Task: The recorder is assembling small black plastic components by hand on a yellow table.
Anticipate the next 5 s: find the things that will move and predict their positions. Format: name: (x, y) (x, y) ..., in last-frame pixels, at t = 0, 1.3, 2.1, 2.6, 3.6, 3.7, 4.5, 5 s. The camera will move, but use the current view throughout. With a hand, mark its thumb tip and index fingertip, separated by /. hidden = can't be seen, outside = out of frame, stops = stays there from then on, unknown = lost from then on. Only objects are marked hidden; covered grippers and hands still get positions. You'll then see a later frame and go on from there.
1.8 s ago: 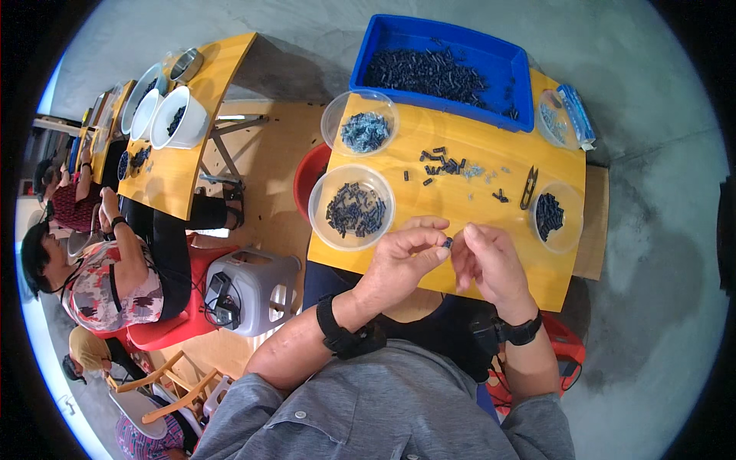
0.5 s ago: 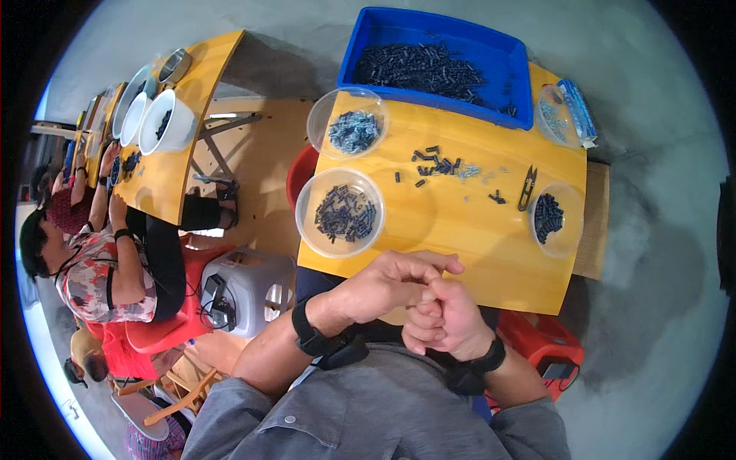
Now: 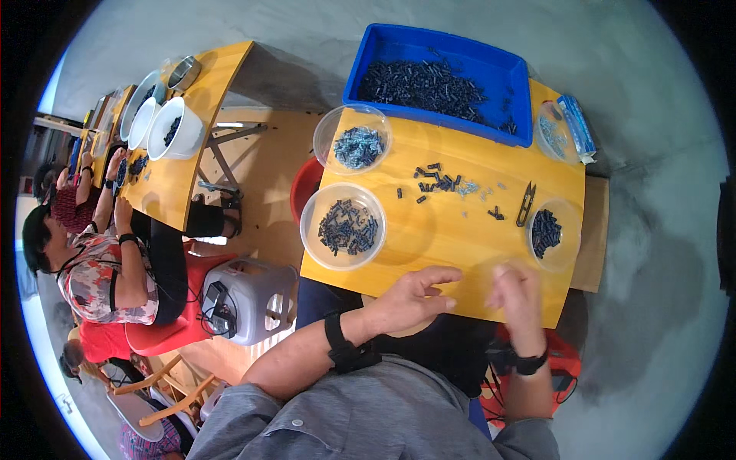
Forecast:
small black plastic tube piece: (421, 199) (429, 219) (430, 268) (423, 265) hidden hidden (413, 275) (412, 271)
left hand: (451, 299)/(460, 276) (416, 275)/(421, 273) (423, 274)/(428, 261) (415, 267)/(420, 255) (409, 276)/(410, 274) stops
right hand: (498, 266)/(496, 287) (432, 226)/(430, 222) (443, 265)/(431, 260) (441, 251)/(433, 254) (470, 222)/(472, 219) (470, 222)/(472, 219) (477, 213)/(480, 214) (486, 217)/(486, 213)

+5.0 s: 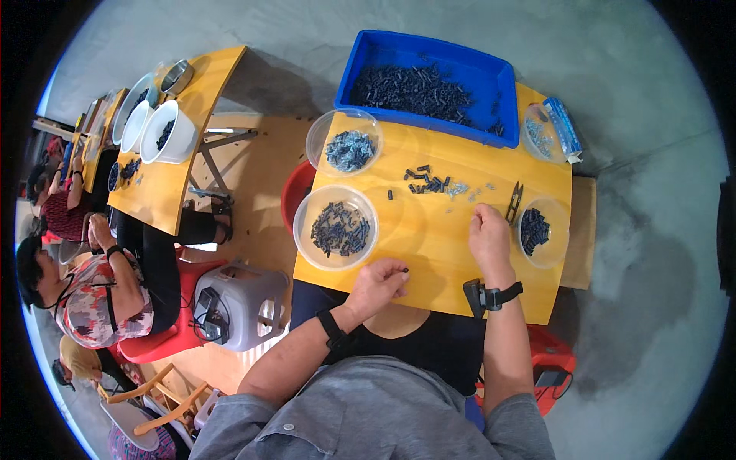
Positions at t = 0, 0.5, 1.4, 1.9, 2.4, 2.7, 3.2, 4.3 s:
small black plastic tube piece: (406, 270) (407, 270) (420, 273) (421, 286) (419, 294) (422, 279) (424, 276) (424, 270)
tiny light blue plastic insert: (449, 210) (447, 228) (444, 264) (427, 290) (426, 283) (425, 279) (425, 277) (425, 270)
left hand: (406, 277)/(406, 273) (406, 276)/(407, 272) (419, 278)/(423, 274) (420, 292)/(425, 286) (421, 295)/(424, 292) (423, 282)/(427, 282) (422, 280)/(428, 280) (423, 274)/(430, 274)
right hand: (476, 217)/(476, 213) (451, 212)/(453, 207) (452, 260)/(449, 264) (435, 289)/(433, 289) (430, 294)/(427, 291) (433, 283)/(432, 277) (436, 280)/(434, 277) (438, 273)/(437, 270)

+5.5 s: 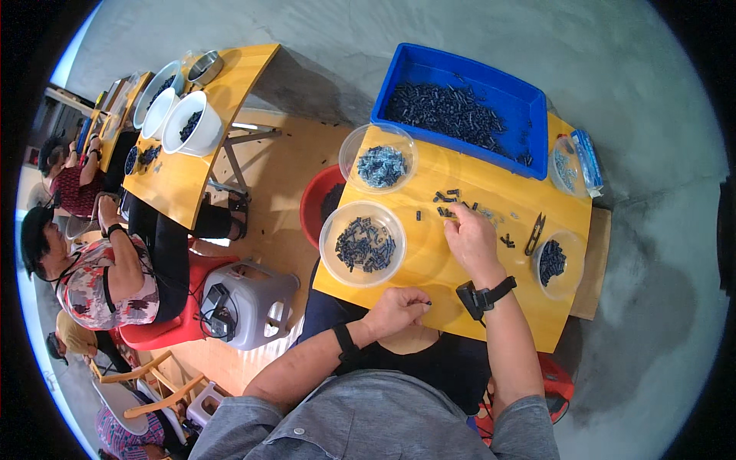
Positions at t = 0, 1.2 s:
right hand: (452, 221)/(453, 211) (447, 236)/(449, 228)

